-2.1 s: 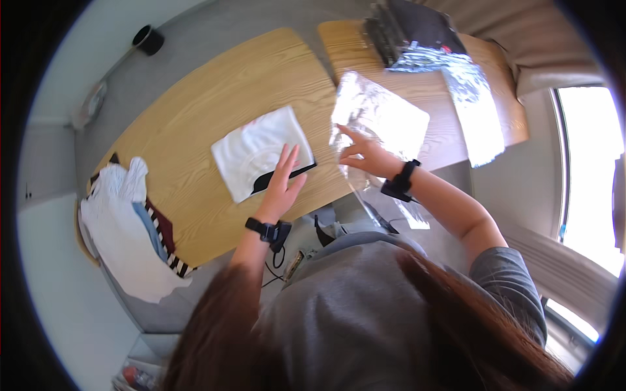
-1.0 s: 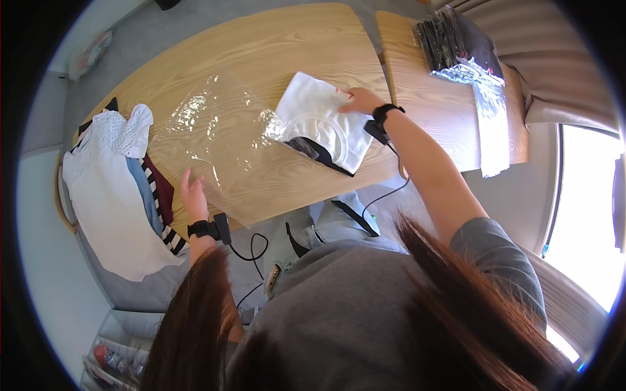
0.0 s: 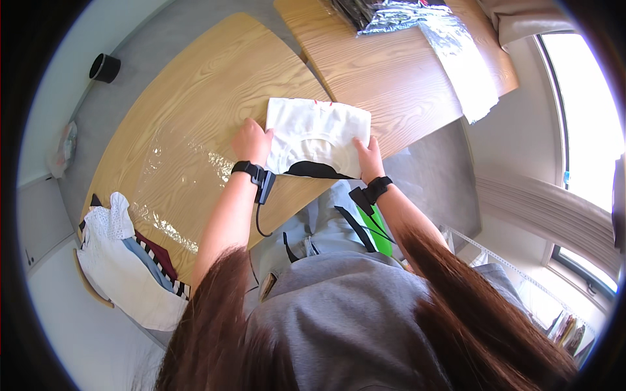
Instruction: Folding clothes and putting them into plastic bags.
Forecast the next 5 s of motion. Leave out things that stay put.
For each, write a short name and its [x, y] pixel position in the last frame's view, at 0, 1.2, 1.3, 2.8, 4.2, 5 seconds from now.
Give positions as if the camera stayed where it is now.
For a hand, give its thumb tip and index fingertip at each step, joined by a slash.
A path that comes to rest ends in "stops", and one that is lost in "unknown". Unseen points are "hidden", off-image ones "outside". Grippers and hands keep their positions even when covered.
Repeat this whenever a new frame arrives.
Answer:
folded white T-shirt with colorful print: [317, 137] [315, 143] [321, 144] [313, 147] [264, 182] [241, 153]
clear plastic bag: [191, 186] [191, 186] [191, 186] [201, 163] [199, 155] [225, 143]
left hand: [270, 132]/[252, 130] [309, 144]/[298, 118] [315, 146]/[304, 119] [260, 211]/[247, 194] [238, 208]/[223, 182] [276, 201]/[268, 174]
right hand: [350, 139]/[356, 134] [335, 150]/[325, 142] [334, 147]/[323, 141] [314, 148]/[312, 147] [288, 197]/[276, 188] [252, 166]/[250, 149]

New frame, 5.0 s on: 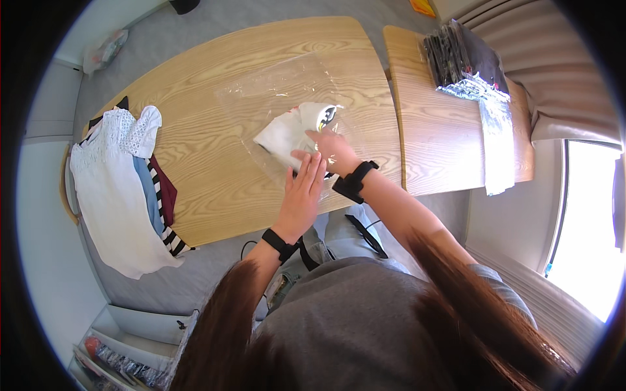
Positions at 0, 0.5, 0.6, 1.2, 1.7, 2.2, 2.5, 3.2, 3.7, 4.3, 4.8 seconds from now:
folded white T-shirt with colorful print: [297, 135] [308, 140] [310, 143] [286, 119] [275, 100] [280, 101] [280, 101] [282, 103] [280, 115] [287, 125] [287, 125]
clear plastic bag: [289, 119] [294, 121] [293, 124] [293, 134] [291, 125] [296, 127] [295, 128] [293, 134] [289, 145] [290, 150] [290, 151]
left hand: [315, 190]/[323, 162] [320, 198]/[329, 177] [331, 217]/[342, 203] [321, 222]/[326, 206] [323, 223]/[328, 206] [323, 226]/[331, 210] [322, 232]/[331, 217] [256, 164]/[257, 174] [243, 180]/[246, 188] [243, 185]/[247, 192] [247, 191]/[257, 176]
right hand: [305, 150]/[309, 135] [319, 169]/[317, 144] [313, 179]/[313, 151] [285, 153]/[285, 125] [278, 114]/[282, 97] [278, 154]/[275, 124] [271, 148]/[269, 119] [355, 120]/[355, 124] [347, 135]/[349, 145] [335, 143]/[329, 121] [352, 153]/[334, 140]

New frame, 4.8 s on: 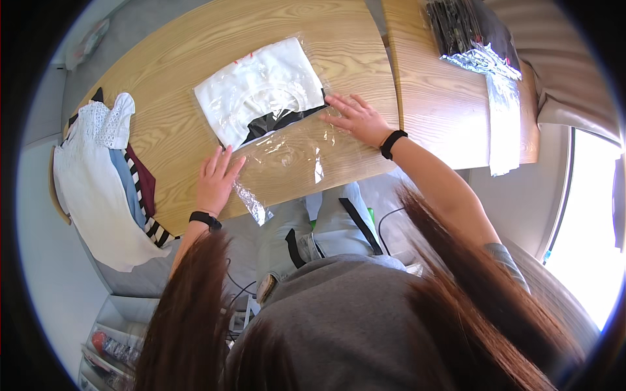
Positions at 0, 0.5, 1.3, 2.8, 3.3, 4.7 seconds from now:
folded white T-shirt with colorful print: [262, 94] [262, 94] [260, 115] [250, 114] stops
clear plastic bag: [274, 125] [272, 130] [264, 116] [252, 114] stops
left hand: [229, 172]/[238, 155] [221, 175]/[227, 168] [217, 158]/[226, 174] [255, 136]/[236, 109] [256, 137]/[238, 112] [253, 140]/[246, 113]
right hand: [343, 125]/[322, 111] [334, 126]/[328, 123] [326, 104]/[333, 118] [253, 134]/[240, 109] [254, 135]/[242, 110] [264, 125]/[253, 100]

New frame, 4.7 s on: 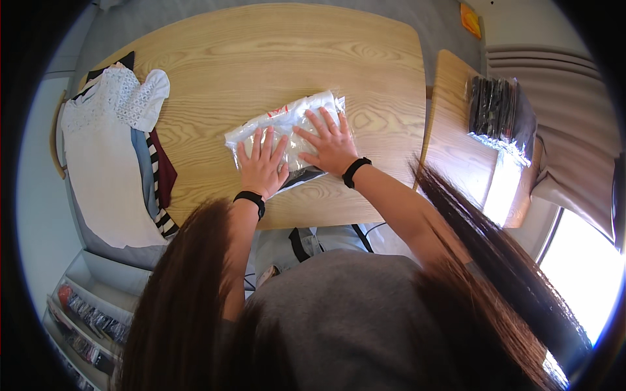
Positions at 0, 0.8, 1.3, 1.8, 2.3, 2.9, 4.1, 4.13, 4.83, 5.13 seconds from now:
folded white T-shirt with colorful print: [291, 141] [291, 141] [289, 140] [284, 145] [295, 197] [298, 182] stops
clear plastic bag: [291, 141] [291, 141] [290, 140] [284, 145] [295, 197] [298, 182] stops
left hand: [284, 164]/[285, 137] [280, 159]/[283, 134] [265, 199]/[264, 181] [246, 183]/[246, 176] [235, 166]/[235, 162] [282, 189]/[279, 163] [291, 205]/[294, 177] stops
right hand: [300, 155]/[296, 128] [307, 148]/[299, 125] [349, 168]/[341, 154] [345, 161]/[341, 148] [358, 156]/[358, 164] [310, 195]/[306, 174] [301, 202]/[297, 180] [301, 202]/[298, 179] [309, 195]/[307, 173] [310, 194]/[309, 172]

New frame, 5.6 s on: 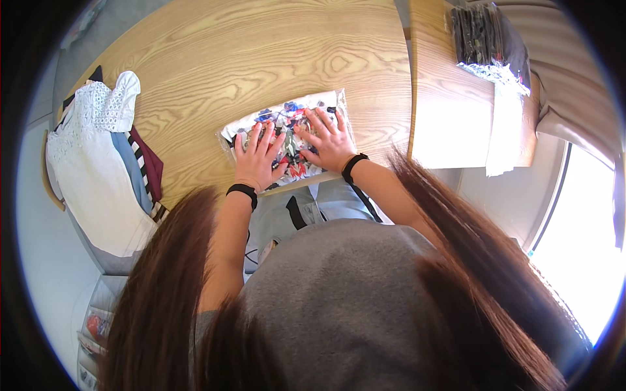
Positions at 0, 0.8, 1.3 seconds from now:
folded white T-shirt with colorful print: [288, 140] [284, 137] [318, 104]
clear plastic bag: [288, 140] [284, 137] [319, 104]
left hand: [284, 164]/[284, 134] [241, 162]/[233, 160] [276, 130]/[277, 132]
right hand: [303, 153]/[298, 129] [329, 141]/[337, 141] [381, 128]/[361, 126]

